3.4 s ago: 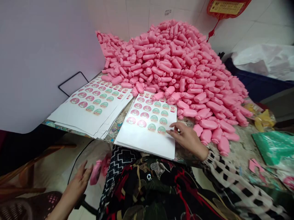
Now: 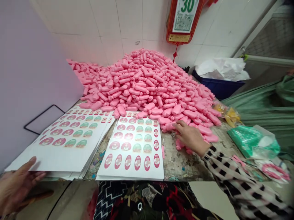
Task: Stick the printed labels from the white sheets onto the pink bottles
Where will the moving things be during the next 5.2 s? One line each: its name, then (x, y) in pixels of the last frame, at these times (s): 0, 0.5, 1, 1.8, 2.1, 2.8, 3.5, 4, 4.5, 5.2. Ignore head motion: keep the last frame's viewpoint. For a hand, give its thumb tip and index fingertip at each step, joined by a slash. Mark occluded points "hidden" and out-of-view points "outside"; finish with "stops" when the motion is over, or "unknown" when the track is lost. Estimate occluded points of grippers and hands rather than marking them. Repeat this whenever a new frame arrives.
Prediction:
pink plastic bottle: (171, 126) (165, 130) (131, 176) (136, 155) (136, 156) (153, 140) stops
thin metal peeling tool: (159, 142) (152, 152) (145, 165) (158, 153) (162, 150) (161, 140) (161, 132) stops
right hand: (178, 133)/(174, 126) (168, 136)/(166, 126) (145, 168)/(143, 155) (158, 145)/(158, 146) (163, 151)/(162, 152) (162, 130)/(162, 131) stops

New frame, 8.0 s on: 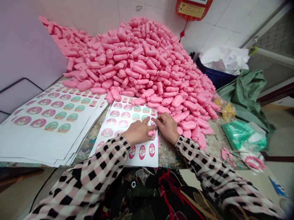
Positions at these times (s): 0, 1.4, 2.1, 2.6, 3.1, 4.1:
pink plastic bottle: (150, 133) (142, 139) (145, 155) (63, 205) hidden hidden
pink plastic bottle: hidden hidden (165, 115) (163, 111) (135, 165) hidden
pink oval label: (153, 122) (143, 139) (146, 153) (67, 205) hidden hidden
thin metal peeling tool: hidden (147, 133) hidden hidden hidden (157, 131)
left hand: (154, 138)/(157, 129) (134, 123)/(150, 125) (156, 159)/(154, 149) (67, 207)/(58, 192) (126, 146)/(141, 149) (154, 152)/(157, 142)
right hand: (156, 119)/(158, 121) (149, 134)/(150, 136) (144, 141)/(147, 136) (163, 116)/(164, 106) (145, 162)/(134, 151) (161, 132)/(159, 133)

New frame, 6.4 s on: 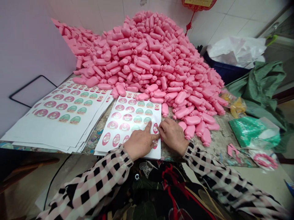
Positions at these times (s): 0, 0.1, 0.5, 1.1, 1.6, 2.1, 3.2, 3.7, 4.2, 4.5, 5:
pink plastic bottle: hidden hidden hidden (140, 139) (140, 139) (141, 139) (142, 137) (73, 168) hidden hidden hidden
pink plastic bottle: (165, 109) (165, 109) (165, 109) (165, 109) (165, 109) (165, 109) (165, 109) (165, 109) (166, 109) (140, 154) (150, 149)
pink oval label: (156, 128) (155, 128) (159, 126) (144, 137) (141, 139) (142, 141) (143, 136) (70, 166) hidden hidden hidden
thin metal peeling tool: hidden hidden (164, 126) hidden hidden hidden hidden (162, 122) (161, 128) (160, 132) (159, 139)
left hand: (154, 143)/(159, 137) (154, 143)/(159, 137) (154, 144)/(161, 136) (133, 118)/(146, 120) (128, 120)/(145, 119) (147, 131)/(144, 119) (143, 127)/(139, 118) (91, 160)/(83, 153) (82, 168)/(84, 162) (143, 164)/(143, 139) (150, 152)/(152, 147)
right hand: (159, 127)/(162, 130) (159, 127)/(162, 130) (165, 125)/(166, 128) (149, 135)/(153, 137) (146, 138)/(150, 139) (147, 137)/(150, 139) (140, 143)/(147, 135) (163, 124)/(161, 121) (168, 115)/(170, 112) (151, 153)/(152, 152) (162, 139)/(161, 140)

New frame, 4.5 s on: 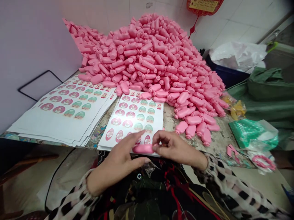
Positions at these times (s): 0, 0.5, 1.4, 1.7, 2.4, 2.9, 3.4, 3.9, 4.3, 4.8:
pink plastic bottle: (143, 149) (152, 146) stops
thin metal peeling tool: (163, 130) (161, 136) (161, 137) (162, 138) (161, 137) hidden hidden hidden hidden hidden
left hand: (147, 158)/(147, 135) (153, 148)/(155, 144) (153, 149)/(156, 140) (152, 149)/(155, 139) (150, 145)/(153, 137) (150, 145)/(153, 137) (149, 145)/(153, 136) (148, 145)/(153, 136) (148, 146)/(153, 137) (152, 148)/(154, 139)
right hand: (155, 147)/(155, 147) (164, 137)/(163, 138) (165, 136)/(164, 138) (164, 138)/(164, 140) stops

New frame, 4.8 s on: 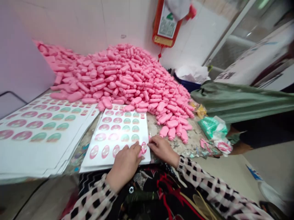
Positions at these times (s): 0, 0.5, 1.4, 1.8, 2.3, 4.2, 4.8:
pink plastic bottle: (140, 153) (138, 151) (139, 150) (131, 145) (126, 149) hidden hidden
pink plastic bottle: (164, 131) (164, 131) (164, 131) (164, 131) (164, 131) (154, 135) (136, 159)
pink oval label: (144, 147) (143, 148) (144, 148) (146, 141) (128, 148) hidden hidden
thin metal peeling tool: hidden (147, 145) (148, 145) (150, 137) hidden (150, 136) (145, 141)
left hand: (140, 157)/(141, 148) (141, 156)/(143, 142) (142, 157)/(141, 139) (138, 141)/(138, 138) (119, 135)/(130, 137) (101, 179)/(101, 175) (138, 159)/(140, 148)
right hand: (149, 145)/(149, 146) (147, 145)/(151, 147) (149, 146)/(151, 148) (151, 139)/(153, 141) (133, 145)/(137, 145) (154, 136)/(153, 132) (134, 145)/(136, 145)

